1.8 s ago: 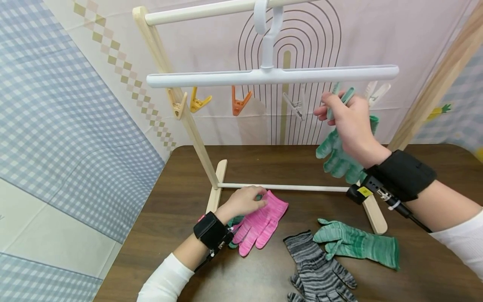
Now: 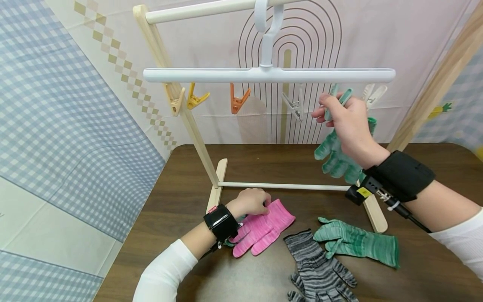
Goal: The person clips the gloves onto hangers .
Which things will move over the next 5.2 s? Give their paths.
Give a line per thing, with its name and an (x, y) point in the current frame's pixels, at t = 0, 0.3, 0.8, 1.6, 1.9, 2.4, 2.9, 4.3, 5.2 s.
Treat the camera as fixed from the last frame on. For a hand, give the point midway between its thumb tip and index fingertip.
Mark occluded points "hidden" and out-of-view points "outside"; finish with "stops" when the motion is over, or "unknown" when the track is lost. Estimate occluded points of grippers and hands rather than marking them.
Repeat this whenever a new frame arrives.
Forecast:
pink knit glove: (263, 227) (263, 227) (263, 227) (269, 203) (274, 195) (284, 187) (299, 178) (310, 159) (309, 158)
mint green clothespin: (335, 102) (334, 102) (334, 102) (334, 104) (333, 103) (333, 104) (331, 104) (327, 109) (326, 109)
left hand: (269, 210) (269, 210) (269, 208) (272, 186) (274, 175) (282, 167) (296, 156) (304, 138) (304, 134)
right hand: (322, 102) (322, 102) (321, 102) (319, 103) (322, 107) (322, 108) (318, 107) (314, 105) (313, 106)

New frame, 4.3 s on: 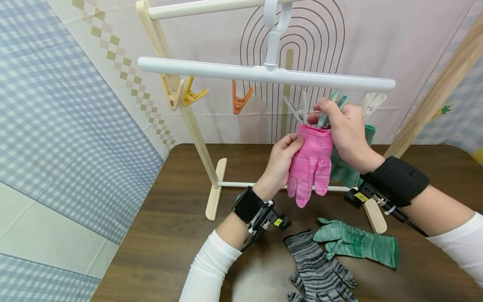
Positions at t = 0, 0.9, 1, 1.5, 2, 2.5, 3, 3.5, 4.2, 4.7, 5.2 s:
pink knit glove: (312, 160) (311, 159) (311, 159) (309, 159) (310, 155) (311, 153) (311, 153) (310, 152) (314, 149) (320, 148) (320, 143)
mint green clothespin: (330, 110) (329, 109) (330, 109) (330, 111) (329, 111) (328, 113) (327, 114) (328, 113) (333, 109) (338, 101) (338, 101)
left hand: (306, 139) (306, 134) (306, 133) (308, 136) (307, 132) (307, 131) (307, 131) (299, 135) (283, 145) (279, 154) (277, 161)
right hand: (317, 106) (316, 107) (316, 107) (317, 107) (316, 108) (315, 112) (314, 112) (315, 113) (329, 120) (330, 124) (324, 125)

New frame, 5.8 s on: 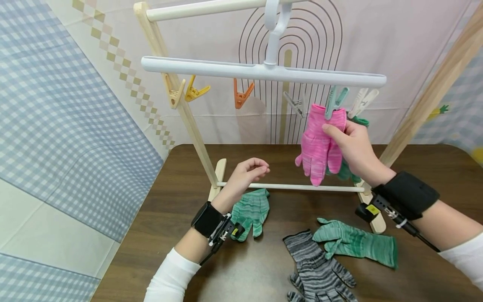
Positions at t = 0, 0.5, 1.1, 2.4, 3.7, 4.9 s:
green knit glove: (251, 212) (251, 212) (251, 212) (249, 213) (251, 229) (257, 231)
left hand: (269, 167) (263, 172) (261, 183) (257, 193) (255, 210) (253, 209)
right hand: (323, 126) (326, 130) (328, 136) (329, 143) (330, 147) (331, 149)

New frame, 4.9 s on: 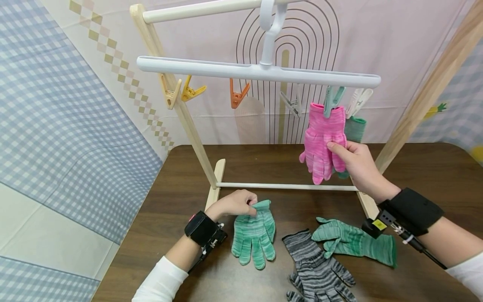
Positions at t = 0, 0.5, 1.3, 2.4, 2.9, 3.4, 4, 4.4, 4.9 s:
pink knit glove: (325, 142) (323, 142) (324, 142) (325, 140) (310, 133) stops
green knit glove: (254, 232) (254, 233) (259, 232) (260, 223) (261, 223) (262, 223) (263, 219) stops
left hand: (252, 209) (260, 210) (263, 205) (262, 198) (263, 199) (263, 198) (262, 195) stops
right hand: (329, 148) (330, 149) (330, 149) (334, 150) (341, 146) (342, 145) (340, 144) (337, 142) (329, 134)

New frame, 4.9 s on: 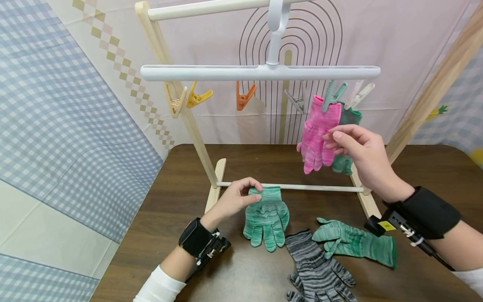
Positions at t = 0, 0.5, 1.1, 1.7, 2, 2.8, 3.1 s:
right hand: (333, 135) (324, 127) (319, 115) (310, 109) (308, 105) (297, 94) (295, 92)

